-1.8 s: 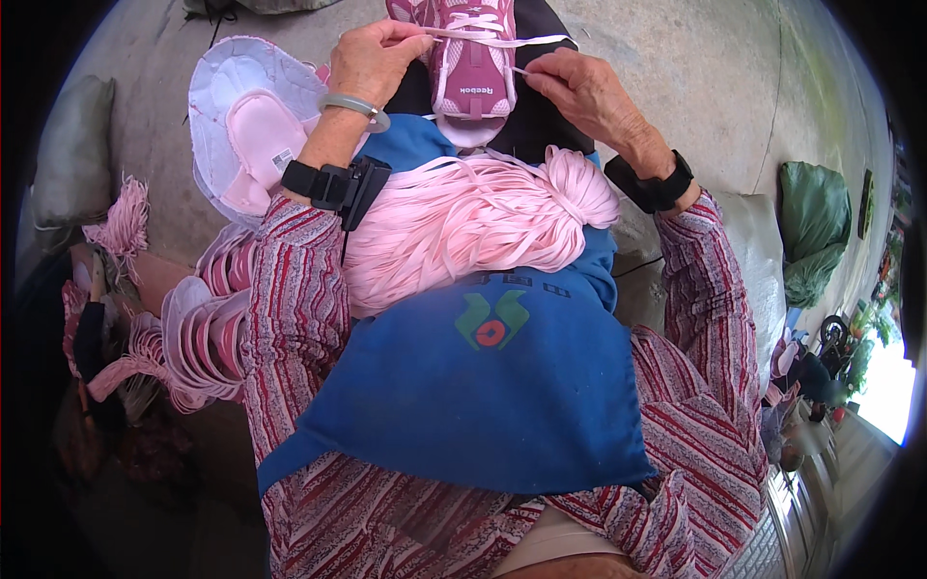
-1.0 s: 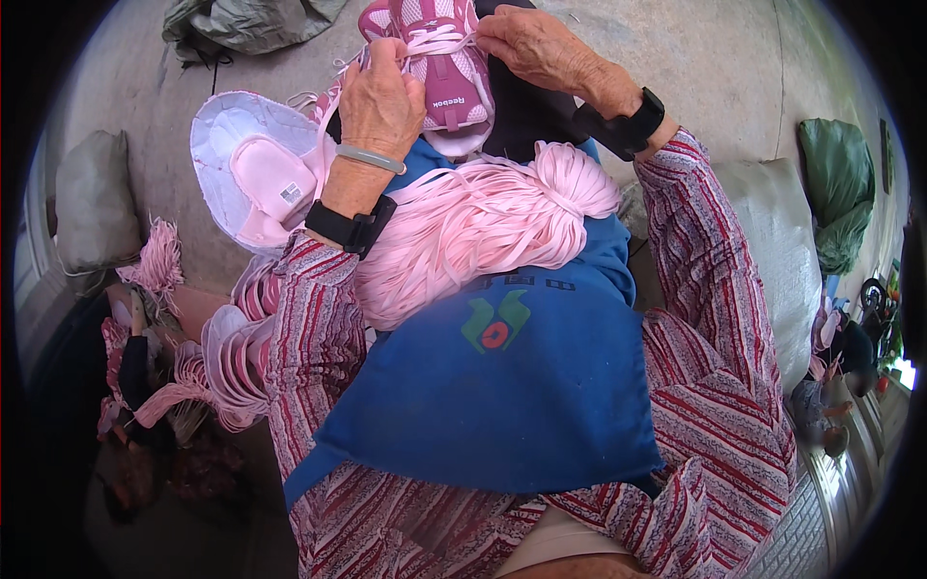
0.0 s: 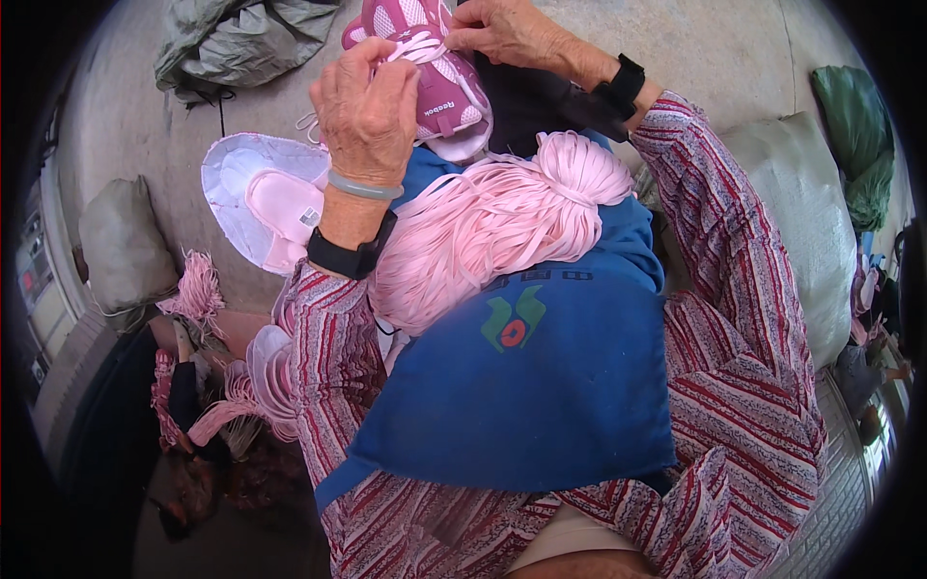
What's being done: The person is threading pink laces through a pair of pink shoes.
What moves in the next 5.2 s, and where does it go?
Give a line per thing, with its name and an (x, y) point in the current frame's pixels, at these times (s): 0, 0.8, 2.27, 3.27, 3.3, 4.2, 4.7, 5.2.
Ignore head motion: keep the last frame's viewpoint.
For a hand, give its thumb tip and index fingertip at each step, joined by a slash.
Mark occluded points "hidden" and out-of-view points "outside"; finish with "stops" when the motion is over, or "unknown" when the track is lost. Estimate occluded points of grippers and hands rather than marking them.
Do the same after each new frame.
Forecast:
pink Reebok shoe upper: (432, 72) (428, 57) (398, 94) stops
pink shoelace: (419, 49) (437, 42) (417, 80) (431, 66) (429, 66) (433, 79) (424, 84) (433, 79)
left hand: (424, 74)/(418, 65) (450, 65)/(440, 52) (525, 219)/(543, 240) (447, 90)/(457, 99) (443, 91)/(457, 101) (417, 133)/(432, 172) (471, 163)/(476, 195) (524, 176)/(522, 230)
right hand: (453, 40)/(480, 48) (468, 74)/(465, 51) (494, 103)/(479, 134) (425, 207)/(440, 189) (435, 205)/(454, 189) (484, 29)/(489, 24) (435, 53)/(441, 42) (486, 22)/(493, 15)

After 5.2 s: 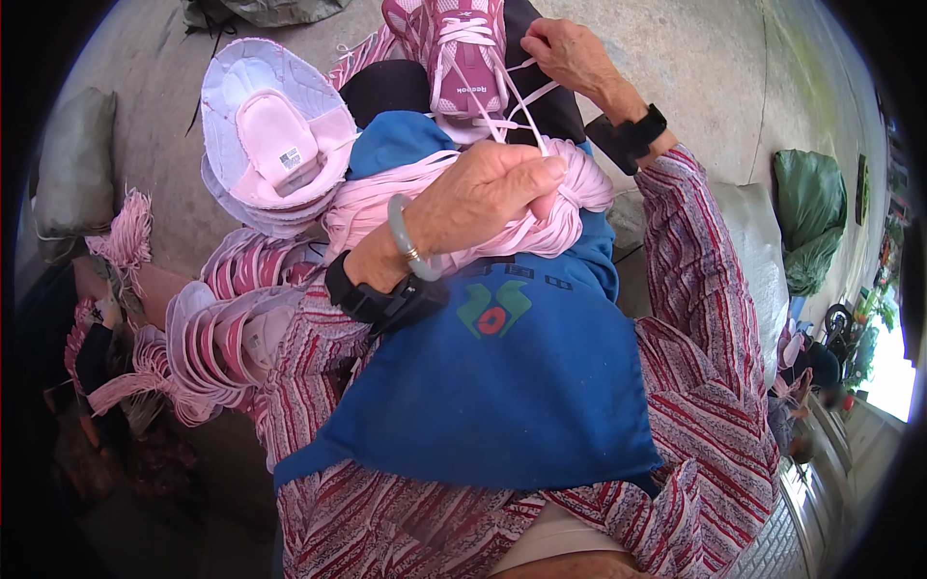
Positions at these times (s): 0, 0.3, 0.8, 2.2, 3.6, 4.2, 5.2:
pink shoelace: (478, 61) (491, 60) (476, 50) (474, 50) (470, 59) (443, 45) (446, 47)
left hand: (563, 161)/(538, 213) (566, 151)/(534, 208) (390, 121)/(417, 168) (427, 78)/(422, 76) (428, 62)/(427, 63) (403, 59)/(400, 60) (407, 68)/(417, 50)
right hand: (529, 34)/(535, 31) (517, 51)/(520, 46) (541, 55)/(534, 75) (553, 96)/(552, 91) (517, 61)/(515, 54) (496, 55)/(505, 59) (491, 52)/(504, 51)

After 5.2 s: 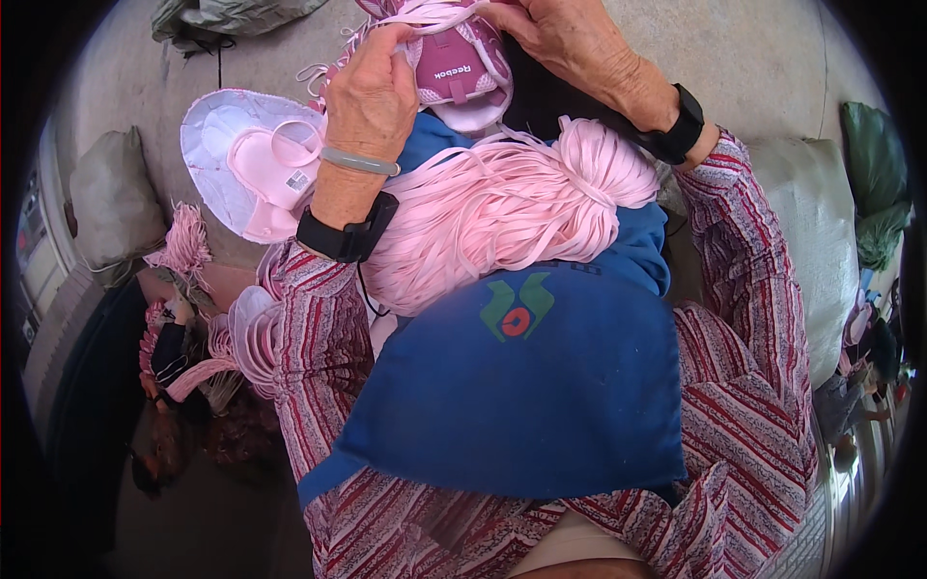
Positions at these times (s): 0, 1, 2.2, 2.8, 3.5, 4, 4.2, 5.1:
pink Reebok shoe upper: (452, 51) (463, 36) (461, 43) (457, 39) (455, 48) (443, 62) (451, 46) (457, 47)
pink shoelace: (437, 19) (453, 3) (444, 4) (446, 9) (442, 14) (463, 58) (455, 29) (446, 15)
left hand: (403, 49)/(408, 29) (440, 42)/(435, 25) (434, 40)/(435, 30) (432, 36)/(428, 26) (453, 37)/(440, 20) (709, 238)/(711, 227) (560, 113)/(565, 96) (445, 37)/(436, 31)
right hand: (487, 15)/(503, 10) (502, 40)/(499, 21) (483, 29)/(489, 22) (482, 38)/(489, 28) (493, 42)/(503, 31) (509, 21)/(500, 26) (501, 23)/(488, 21) (477, 34)/(478, 27)

